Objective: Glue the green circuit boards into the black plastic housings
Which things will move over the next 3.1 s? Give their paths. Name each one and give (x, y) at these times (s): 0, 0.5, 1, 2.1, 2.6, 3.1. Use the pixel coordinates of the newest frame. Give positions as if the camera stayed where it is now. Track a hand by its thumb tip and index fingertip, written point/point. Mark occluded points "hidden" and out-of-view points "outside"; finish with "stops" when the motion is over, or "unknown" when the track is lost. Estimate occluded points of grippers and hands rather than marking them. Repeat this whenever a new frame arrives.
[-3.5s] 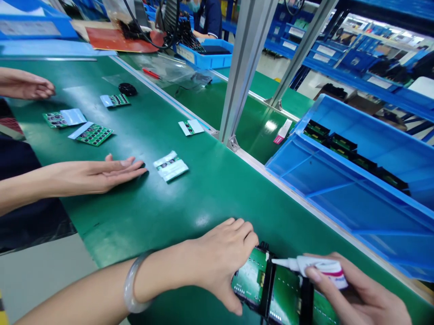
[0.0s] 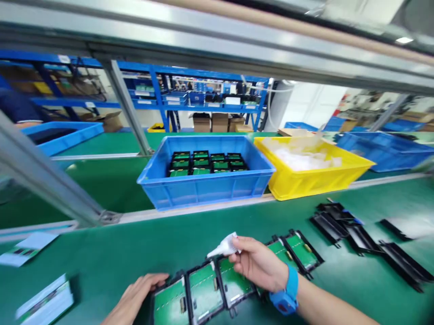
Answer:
white glue tube: (225, 246) (306, 212) (277, 204) (279, 208) stops
black housing with green board: (171, 304) (172, 284) hidden hidden hidden hidden
black housing with green board: (302, 251) (302, 251) (302, 251) (280, 187) (218, 155) (218, 154)
right hand: (230, 238)/(228, 243) (303, 209)/(303, 211) (279, 204)/(282, 206) (270, 165)/(271, 171) (217, 157)/(218, 153) (214, 151)/(216, 149)

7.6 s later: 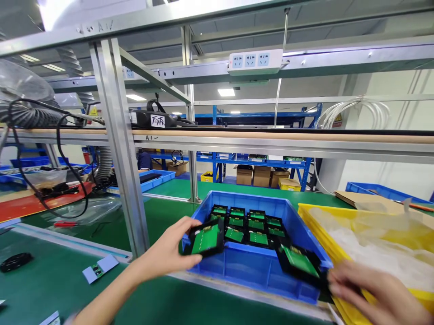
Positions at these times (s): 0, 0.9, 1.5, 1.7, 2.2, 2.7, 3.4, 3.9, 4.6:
black housing with green board: (205, 239) (231, 239) (234, 237) (235, 237) (231, 243) (231, 244) (229, 244) (211, 244) (211, 242)
black housing with green board: (300, 264) (284, 247) (267, 232) (271, 228) (270, 234) (284, 214) hidden hidden hidden
left hand: (197, 254)/(203, 229) (229, 243)/(229, 238) (228, 246)/(230, 240) (228, 248)/(232, 238) (220, 252)/(228, 240) (218, 250)/(224, 240) (225, 239)/(225, 236) (220, 232)/(217, 231) (220, 233)/(218, 232)
right hand: (323, 283)/(325, 285) (270, 250)/(275, 250) (276, 236)/(281, 242) (278, 232)/(282, 239) (279, 232)/(288, 241) (294, 217)/(293, 223) unknown

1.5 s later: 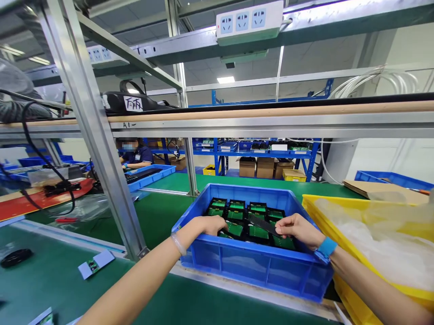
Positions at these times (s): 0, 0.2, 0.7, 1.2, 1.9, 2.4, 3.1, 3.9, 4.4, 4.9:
black housing with green board: (231, 231) (232, 232) (227, 237) (227, 238) (225, 239) (206, 238) (205, 237) hidden hidden hidden
black housing with green board: (264, 226) (270, 221) (269, 228) (285, 205) hidden hidden hidden hidden hidden hidden
left hand: (224, 241)/(227, 234) (223, 243)/(229, 232) (215, 247)/(224, 234) (213, 245)/(220, 234) (221, 234)/(221, 230) (215, 226)/(213, 225) (215, 227)/(214, 226) unknown
right hand: (274, 230)/(281, 237) (277, 226)/(282, 233) (279, 226)/(289, 236) (297, 208)/(295, 215) unknown

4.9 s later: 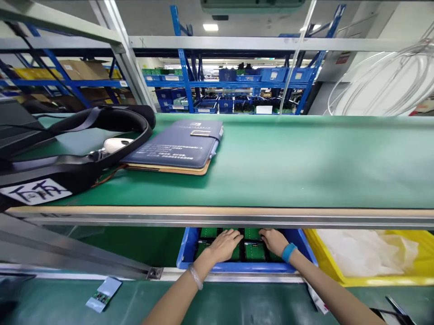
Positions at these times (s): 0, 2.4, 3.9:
left hand: (239, 251)/(242, 243) outside outside
right hand: (257, 241)/(258, 236) outside outside

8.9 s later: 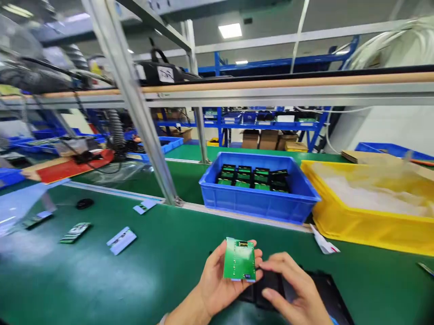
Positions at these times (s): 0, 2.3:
green circuit board with white panels: (239, 260) outside
left hand: (228, 241)/(254, 245) outside

